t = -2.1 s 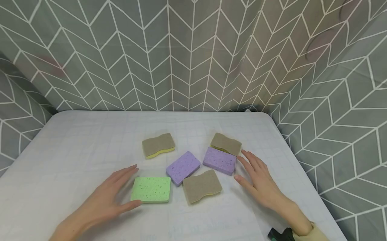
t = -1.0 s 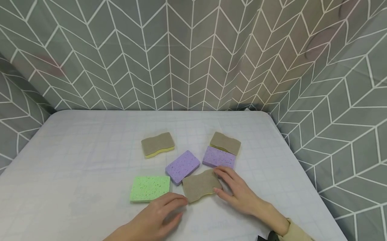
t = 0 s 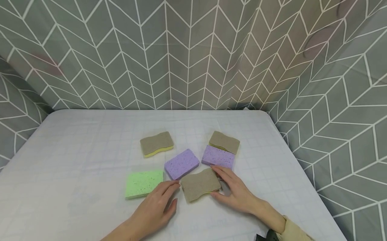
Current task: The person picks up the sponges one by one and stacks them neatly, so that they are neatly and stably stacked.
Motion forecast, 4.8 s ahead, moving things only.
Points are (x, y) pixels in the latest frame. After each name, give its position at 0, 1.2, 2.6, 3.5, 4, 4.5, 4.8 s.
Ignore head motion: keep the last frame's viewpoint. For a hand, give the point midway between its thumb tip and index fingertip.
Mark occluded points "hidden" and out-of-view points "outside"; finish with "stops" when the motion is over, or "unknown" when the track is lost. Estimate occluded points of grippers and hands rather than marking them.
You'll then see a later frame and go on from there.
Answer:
yellow sponge with gray scouring pad: (200, 184) (191, 183) stops
purple sponge: (181, 164) (185, 156) stops
green sponge: (145, 183) (139, 177) stops
left hand: (176, 195) (179, 187) stops
right hand: (211, 182) (200, 184) (214, 173) (232, 165) stops

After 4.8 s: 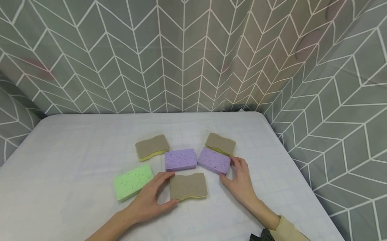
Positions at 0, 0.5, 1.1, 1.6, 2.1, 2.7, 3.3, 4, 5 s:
yellow sponge with gray scouring pad: (188, 186) (188, 187) (188, 186) (189, 187) (188, 188) (187, 192) (188, 197) stops
purple sponge: (214, 161) (214, 161) (215, 159) (211, 162) (205, 169) (198, 178) (193, 183) stops
right hand: (226, 167) (225, 167) (226, 166) (223, 168) (218, 174) (212, 180) (206, 185) stops

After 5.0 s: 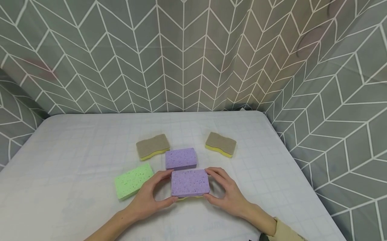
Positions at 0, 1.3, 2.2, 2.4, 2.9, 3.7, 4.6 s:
right hand: (204, 184) (207, 180) (223, 161) (228, 156) (235, 147) (231, 148) (231, 150)

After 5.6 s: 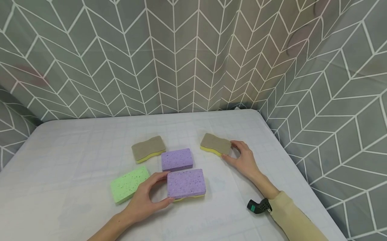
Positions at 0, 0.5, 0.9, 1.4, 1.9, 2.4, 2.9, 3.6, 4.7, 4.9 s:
yellow sponge with gray scouring pad: (216, 145) (215, 145) (214, 146) (214, 147) (213, 147) (210, 149) (208, 151) (200, 160) (193, 169) (192, 170)
right hand: (226, 150) (225, 150) (225, 151) (225, 151) (224, 151) (221, 154) (219, 155) (213, 164) (207, 171) (206, 172)

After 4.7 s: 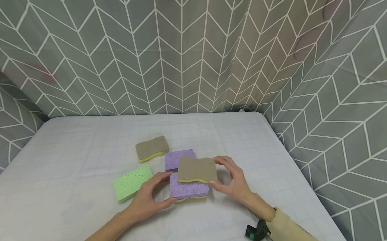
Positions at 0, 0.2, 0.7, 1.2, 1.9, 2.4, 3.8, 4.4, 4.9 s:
purple sponge: (189, 187) (189, 189) (189, 194) stops
yellow sponge with gray scouring pad: (197, 170) (196, 171) (192, 178) (190, 180) stops
right hand: (211, 172) (209, 174) (206, 179) (204, 181) (204, 181) (204, 181) (212, 166) (205, 161) (197, 157)

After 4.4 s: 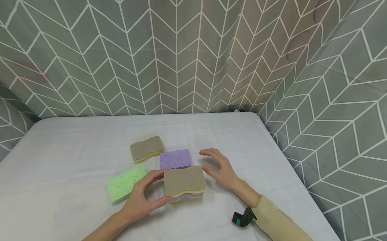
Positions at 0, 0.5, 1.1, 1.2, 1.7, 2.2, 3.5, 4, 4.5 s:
purple sponge: (175, 159) (175, 159) (176, 159) (176, 159) (176, 160) (177, 159) (196, 153) (195, 154) (191, 163)
right hand: (200, 161) (192, 157) (187, 160) (187, 160) (187, 161) (188, 159) (208, 159) (208, 159) (204, 166)

